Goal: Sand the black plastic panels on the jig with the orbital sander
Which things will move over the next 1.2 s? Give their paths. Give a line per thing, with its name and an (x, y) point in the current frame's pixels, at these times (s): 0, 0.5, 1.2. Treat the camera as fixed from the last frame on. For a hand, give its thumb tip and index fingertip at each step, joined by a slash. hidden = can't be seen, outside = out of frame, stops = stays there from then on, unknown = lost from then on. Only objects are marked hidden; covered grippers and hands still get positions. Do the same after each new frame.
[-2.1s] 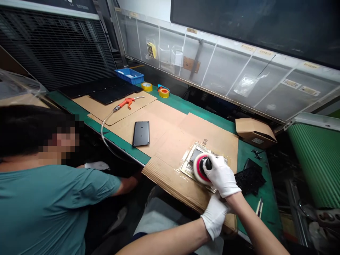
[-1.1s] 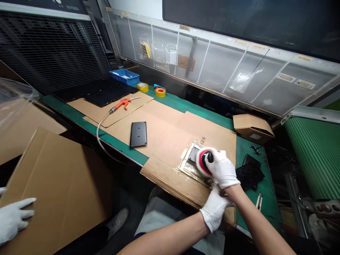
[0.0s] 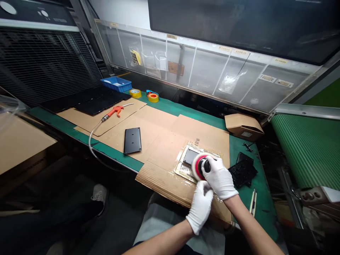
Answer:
orbital sander with red and white pad: (202, 166) (199, 159) (196, 159)
left hand: (215, 189)/(213, 186) (203, 152)/(206, 151) (193, 152)/(197, 150)
right hand: (205, 164)/(207, 157) (197, 160)/(195, 152) (193, 158)/(190, 154)

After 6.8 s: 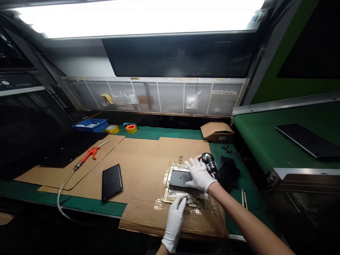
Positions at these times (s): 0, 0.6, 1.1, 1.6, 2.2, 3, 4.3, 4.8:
black plastic panel: (185, 180) (176, 172) (150, 166) (142, 172) stops
black plastic panel: (308, 140) hidden hidden (230, 160) (180, 213) outside outside (165, 246)
long metal tweezers: (244, 199) (244, 199) (244, 199) (244, 199) (255, 205) (208, 253) outside (247, 210)
left hand: (187, 197)/(188, 195) (161, 166)/(176, 161) (134, 162)/(148, 157) unknown

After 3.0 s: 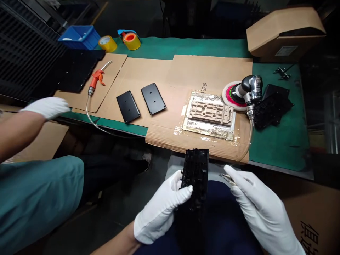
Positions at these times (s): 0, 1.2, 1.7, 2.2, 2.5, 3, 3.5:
black plastic panel: (193, 193) (198, 196) (182, 164) (186, 162) (206, 152) (205, 112) (205, 111)
long metal tweezers: (235, 182) (228, 196) (274, 145) (279, 145) stops
left hand: (197, 186)/(200, 171) (202, 187)/(204, 173) (194, 154)/(215, 155) (197, 147)/(228, 154) (207, 144)/(211, 145) (187, 134)/(192, 133) (193, 134)/(199, 132)
right hand: (234, 190)/(225, 170) (232, 204)/(222, 191) (269, 146)/(271, 138) (241, 155)/(246, 132) (196, 150)/(195, 128) (191, 122)/(190, 100) (191, 123)/(193, 102)

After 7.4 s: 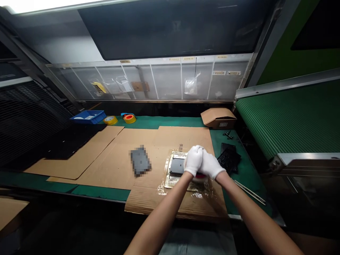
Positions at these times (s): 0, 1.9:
orbital sander with red and white pad: (200, 169) (179, 175)
left hand: (200, 148)/(205, 151) (176, 163)/(181, 162)
right hand: (196, 165)/(198, 153) (180, 173)/(176, 166)

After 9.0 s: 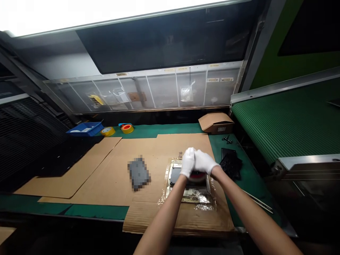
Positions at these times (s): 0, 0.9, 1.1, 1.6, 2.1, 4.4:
orbital sander with red and white pad: (197, 170) (195, 180) (178, 170) (180, 179) (195, 156) (197, 154)
black plastic panel: (186, 176) (186, 176) (186, 176) (186, 176) (186, 176) (132, 170)
left hand: (194, 153)/(197, 157) (192, 163)/(197, 165) (174, 149)/(179, 152) (176, 162)/(181, 161) (175, 197)/(180, 193) (128, 166)/(138, 158)
right hand: (192, 167)/(191, 156) (193, 176)/(192, 167) (176, 162)/(175, 156) (178, 173)/(175, 165) (196, 153)/(199, 141) unknown

